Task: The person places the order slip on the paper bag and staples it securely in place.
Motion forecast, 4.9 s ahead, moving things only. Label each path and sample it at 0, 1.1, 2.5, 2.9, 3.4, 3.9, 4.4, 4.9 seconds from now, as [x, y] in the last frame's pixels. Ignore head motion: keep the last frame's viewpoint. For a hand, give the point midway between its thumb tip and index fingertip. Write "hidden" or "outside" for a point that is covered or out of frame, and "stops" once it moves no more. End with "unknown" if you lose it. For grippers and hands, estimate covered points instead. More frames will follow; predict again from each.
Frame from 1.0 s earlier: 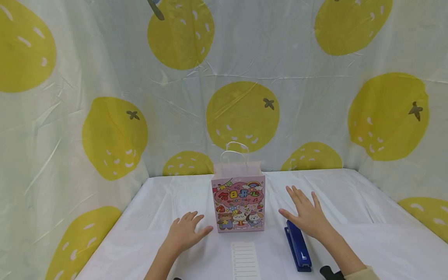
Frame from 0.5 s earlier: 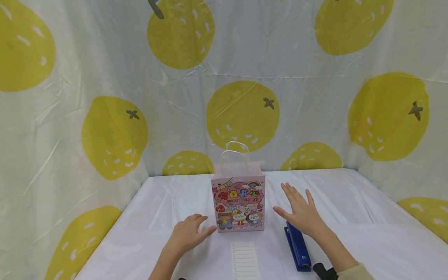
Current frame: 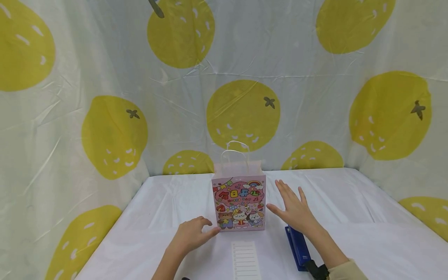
left hand: [219, 230] [240, 236] [251, 246] [250, 246] [247, 252] [246, 254] [245, 253] [247, 250]
right hand: [277, 195] [265, 189] [264, 181] stops

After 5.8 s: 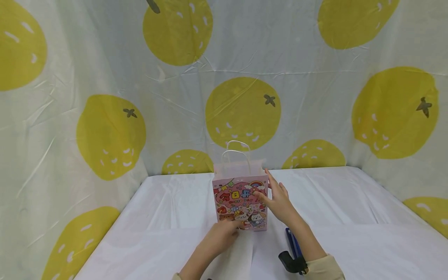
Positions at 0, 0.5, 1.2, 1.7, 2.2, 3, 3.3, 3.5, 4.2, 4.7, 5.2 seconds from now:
pink cartoon paper bag: [241, 200] [239, 200] [239, 202] [238, 203] [238, 206] [239, 208] [239, 208] [239, 208] [241, 210] stops
white lined order slip: [236, 256] [240, 237] [239, 219] [238, 208] [238, 207] [237, 206] [238, 206] [238, 207] [241, 208] stops
left hand: [246, 233] [243, 216] [242, 205] [237, 196] [237, 191] [236, 186] [236, 184] [235, 183] [232, 182] [235, 184] [236, 187]
right hand: [265, 181] [263, 183] [263, 187] [261, 191] [261, 186] [262, 184] [262, 188] [262, 188] [264, 190] [264, 187] [263, 186]

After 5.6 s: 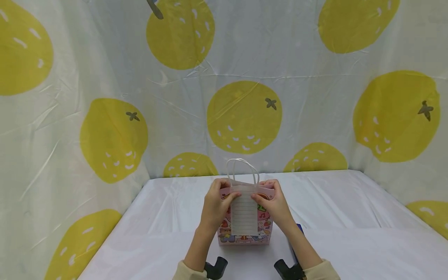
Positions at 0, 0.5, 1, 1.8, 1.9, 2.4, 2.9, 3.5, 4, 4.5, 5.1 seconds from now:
left hand: [240, 191] [236, 192] [237, 197] [238, 199] [238, 199] [233, 193] [232, 181] [237, 187] stops
right hand: [263, 193] [261, 193] [261, 192] [260, 192] [260, 192] [259, 192] [259, 193] [259, 191] [261, 192] [264, 193] [258, 208]

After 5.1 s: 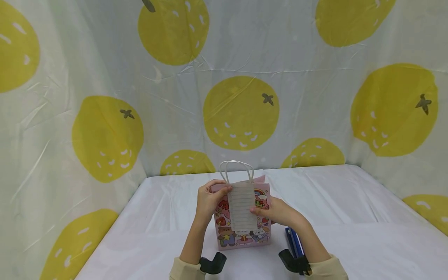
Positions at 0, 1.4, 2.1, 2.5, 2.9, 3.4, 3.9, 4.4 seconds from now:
right hand: [256, 206] [263, 182] [260, 187] [260, 187] [261, 187] [262, 187] [267, 185] [277, 183]

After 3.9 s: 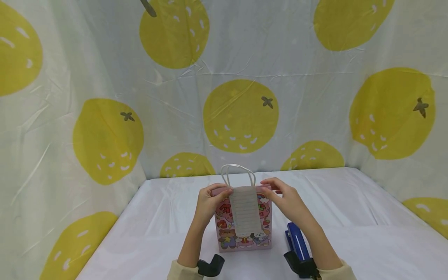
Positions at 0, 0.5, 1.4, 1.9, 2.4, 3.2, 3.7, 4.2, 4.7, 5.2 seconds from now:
blue stapler: [298, 247] [298, 247] [298, 247] [298, 247] [300, 251] [301, 252] [300, 244] [293, 229] [290, 217] [290, 207]
right hand: [266, 187] [277, 185] [293, 215] [299, 230] [303, 242] [307, 251] [302, 241] [298, 225] [294, 214] [294, 206]

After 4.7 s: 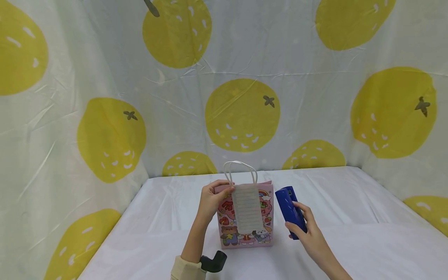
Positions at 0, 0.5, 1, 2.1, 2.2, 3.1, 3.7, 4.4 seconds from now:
blue stapler: [292, 212] [292, 203] [294, 194] [298, 194] [298, 195] [297, 189] [295, 178] [290, 166]
right hand: [295, 212] [296, 204] [302, 196] [318, 188] [318, 188] [304, 185] [301, 173] [292, 161]

